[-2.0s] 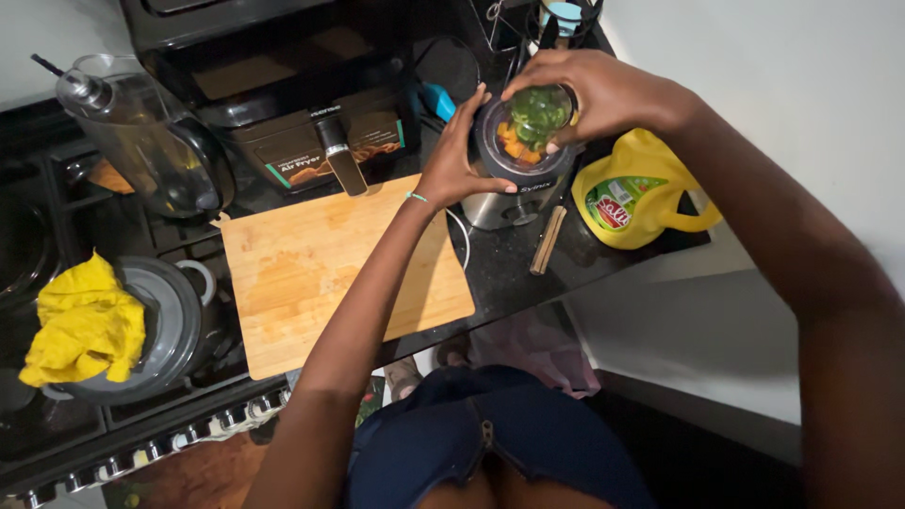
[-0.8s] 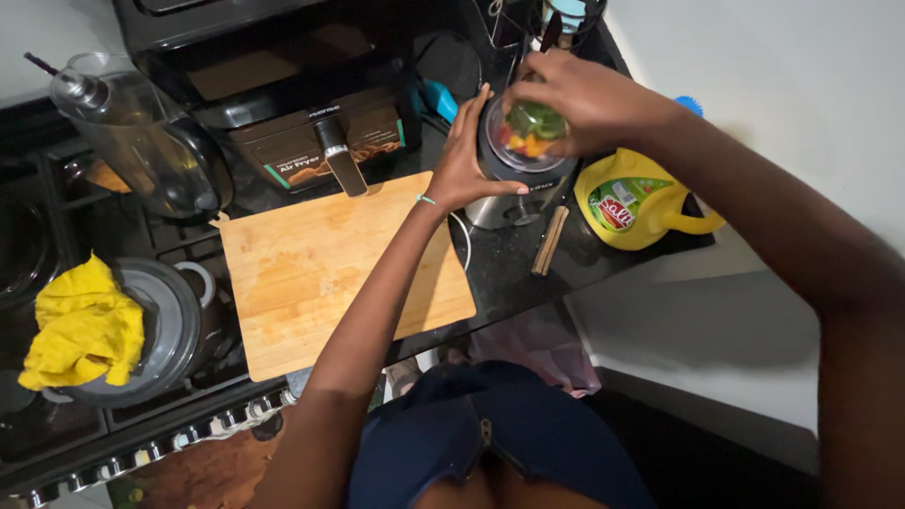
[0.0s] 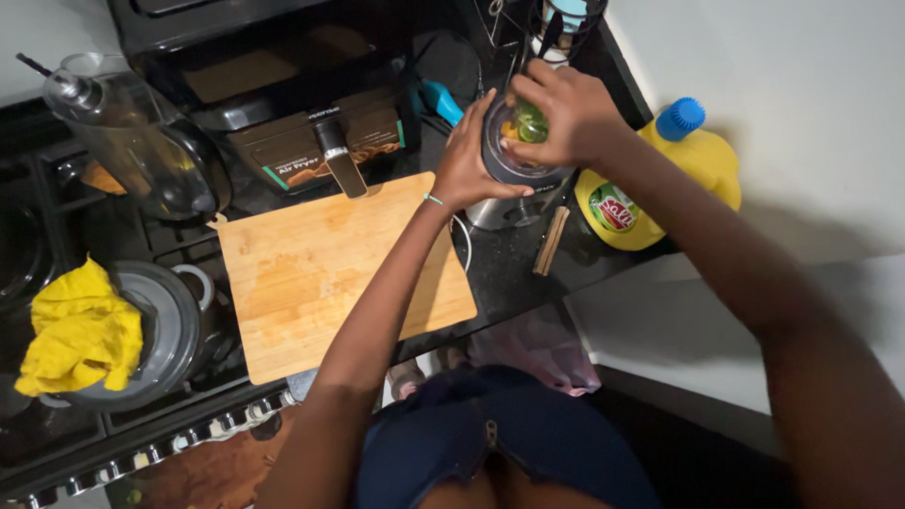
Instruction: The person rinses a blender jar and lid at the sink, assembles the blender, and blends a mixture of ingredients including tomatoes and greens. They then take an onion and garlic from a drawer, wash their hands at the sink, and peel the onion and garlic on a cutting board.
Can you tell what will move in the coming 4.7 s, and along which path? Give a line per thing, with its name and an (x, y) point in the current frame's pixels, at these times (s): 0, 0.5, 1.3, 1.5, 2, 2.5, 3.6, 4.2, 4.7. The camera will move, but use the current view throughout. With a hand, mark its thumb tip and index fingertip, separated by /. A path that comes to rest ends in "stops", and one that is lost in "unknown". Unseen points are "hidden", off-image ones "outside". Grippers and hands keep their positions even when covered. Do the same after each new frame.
clear blender cup with vegetables: (526, 131) (527, 135) (531, 131) (528, 133) (528, 129) (522, 133) (556, 102) stops
left hand: (528, 198)/(489, 89) (531, 197)/(491, 93) (526, 196)/(489, 93) (525, 199)/(486, 95) (522, 199)/(482, 96) (519, 199)/(479, 95) (537, 185)/(502, 66) outside outside
right hand: (510, 148)/(518, 98) (512, 152)/(517, 99) (551, 156)/(510, 104) (549, 166)/(504, 91) (536, 156)/(511, 84) (546, 159)/(493, 120) (607, 117)/(616, 98) (648, 8)/outside outside

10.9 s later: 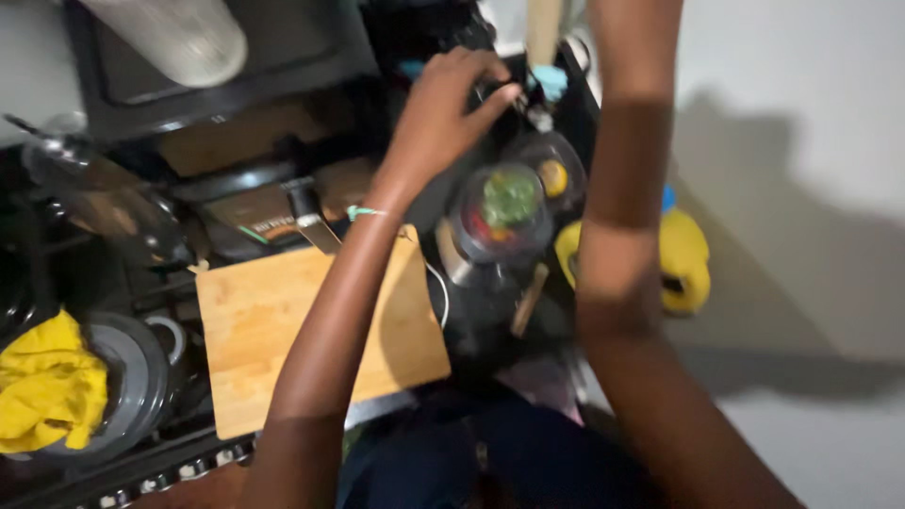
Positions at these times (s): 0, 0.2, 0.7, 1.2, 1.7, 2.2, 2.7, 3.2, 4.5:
clear blender cup with vegetables: (505, 205) (505, 205) (595, 244) (589, 248) (583, 237) (572, 230) (556, 225) (556, 225) hidden
blender control knob: hidden hidden (562, 276) (558, 280) (552, 283) (546, 283) (545, 300) (545, 300) hidden
left hand: (509, 81)/(496, 65) (515, 163)/(534, 138) (574, 210)/(592, 189) (572, 216)/(588, 202) (564, 217)/(581, 202) (556, 218)/(570, 204) (538, 210)/(561, 185) (471, 235)/(483, 216) (391, 431)/(399, 415)

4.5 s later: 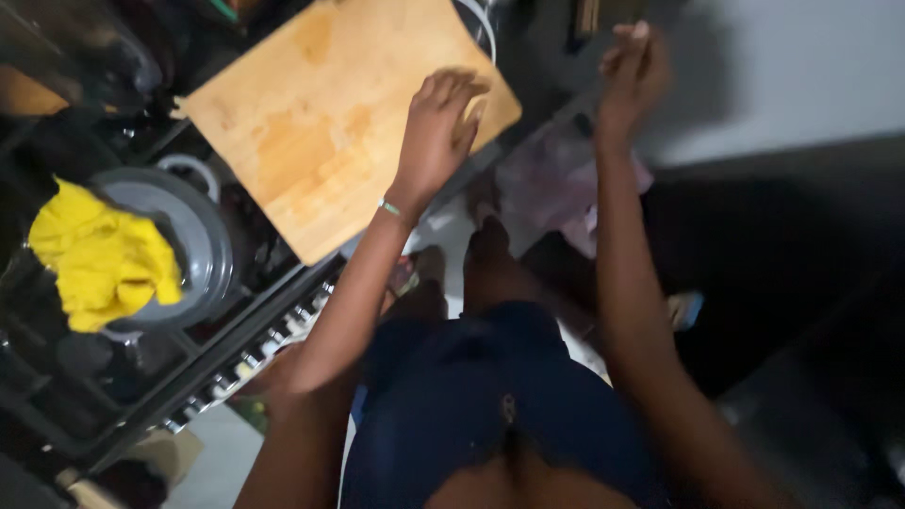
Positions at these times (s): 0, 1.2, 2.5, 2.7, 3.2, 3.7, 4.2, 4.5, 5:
drawer with blue and red bags: hidden hidden hidden (465, 144) (458, 142) (465, 164) (471, 175) stops
left hand: (478, 114)/(483, 90) (440, 192)/(437, 174) (443, 185)/(444, 173) (442, 183)/(442, 175) (439, 186)/(439, 180) (437, 193)/(433, 182) (444, 232)/(443, 221) (431, 217)/(429, 209) (422, 196)/(419, 183)
right hand: (640, 36)/(613, 38) (453, 138)/(443, 141) (474, 175)/(459, 177) (463, 168)/(447, 171) (447, 149)/(426, 156) (456, 174)/(440, 175) (465, 180)/(458, 174) (451, 131)/(420, 132) (457, 145)/(433, 143)

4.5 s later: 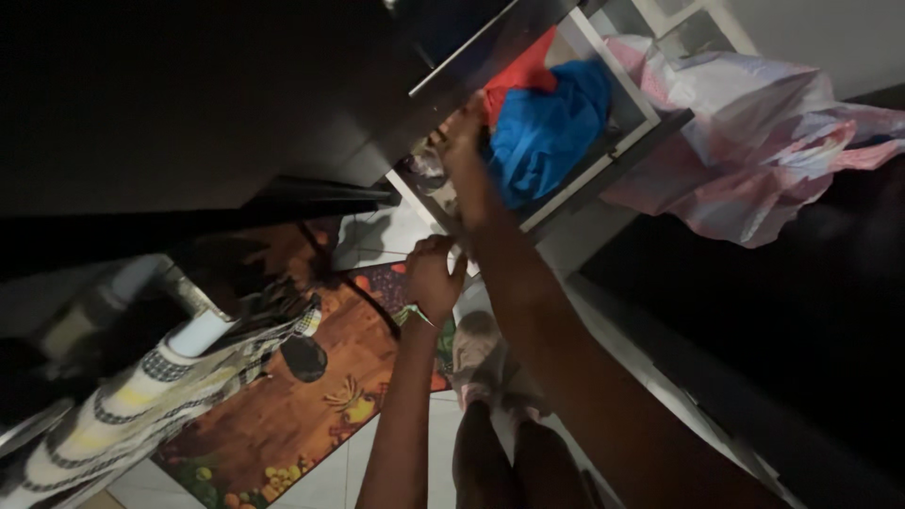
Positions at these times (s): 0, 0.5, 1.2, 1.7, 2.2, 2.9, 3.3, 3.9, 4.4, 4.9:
white-rimmed vegetable drawer: (467, 49) (470, 69) (565, 163) (548, 206) (556, 212) (579, 206) stops
yellow mesh bag: hidden hidden (513, 262) (513, 262) (513, 262) (513, 262) (513, 262) (526, 269) (492, 255) (525, 262)
left hand: (465, 259)/(459, 241) (431, 226)/(415, 194) (498, 329)/(462, 285) (534, 401)/(499, 340) (535, 406)/(511, 370) (461, 314)/(457, 291) (507, 365)/(508, 351) (485, 359)/(489, 341) (490, 364)/(492, 345) (505, 345)/(508, 327)
right hand: (485, 77)/(423, 89) (499, 106)/(454, 112) (617, 239)/(625, 224) (530, 285)/(544, 272) (573, 291)/(583, 286) (490, 189)/(503, 178) (551, 290)/(566, 272) (601, 260)/(627, 247) (524, 255)/(529, 237) (644, 122)/(666, 100)

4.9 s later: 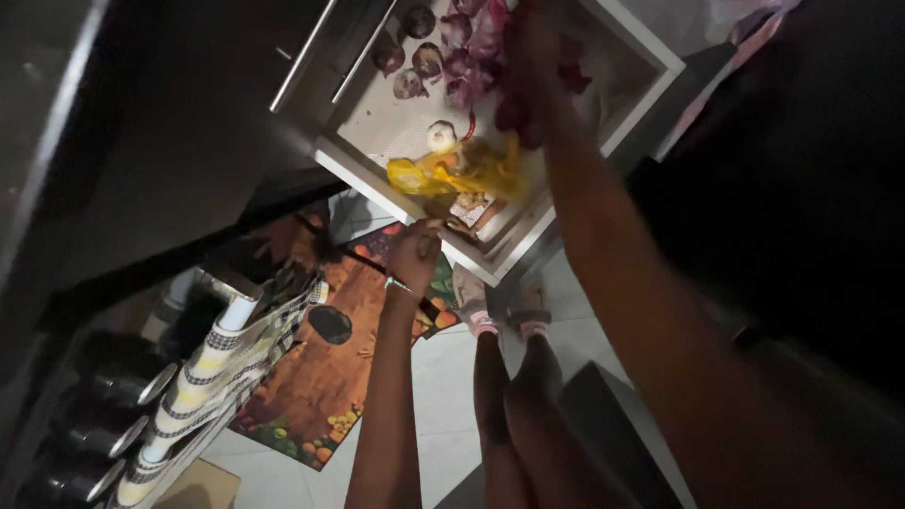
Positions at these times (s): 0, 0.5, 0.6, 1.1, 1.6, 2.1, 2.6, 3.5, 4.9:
white-rimmed vegetable drawer: (498, 113) (498, 113) (498, 113) (498, 113) (498, 113) (498, 113) (470, 142) (334, 181) (334, 181)
large red onion: hidden hidden hidden outside (428, 182) (378, 259) (322, 299) (303, 284) (375, 260)
white garlic bulb: (441, 136) (441, 136) (441, 136) (441, 136) (441, 136) (441, 136) (441, 136) hidden (409, 152)
left hand: (437, 241)/(436, 226) (428, 181)/(429, 164) (430, 172)/(429, 154) (426, 156)/(427, 140) (437, 226)/(386, 158) (418, 281)/(344, 235) (363, 312)/(289, 282) (344, 299)/(271, 271) (406, 267)/(360, 249)
right hand: (505, 32)/(517, 9) (463, 9)/outside (430, 5)/outside outside (464, 188)/(446, 146) (470, 229)/(475, 170) (508, 228)/(517, 219) (421, 221)/(433, 208) (412, 162)/(405, 142)

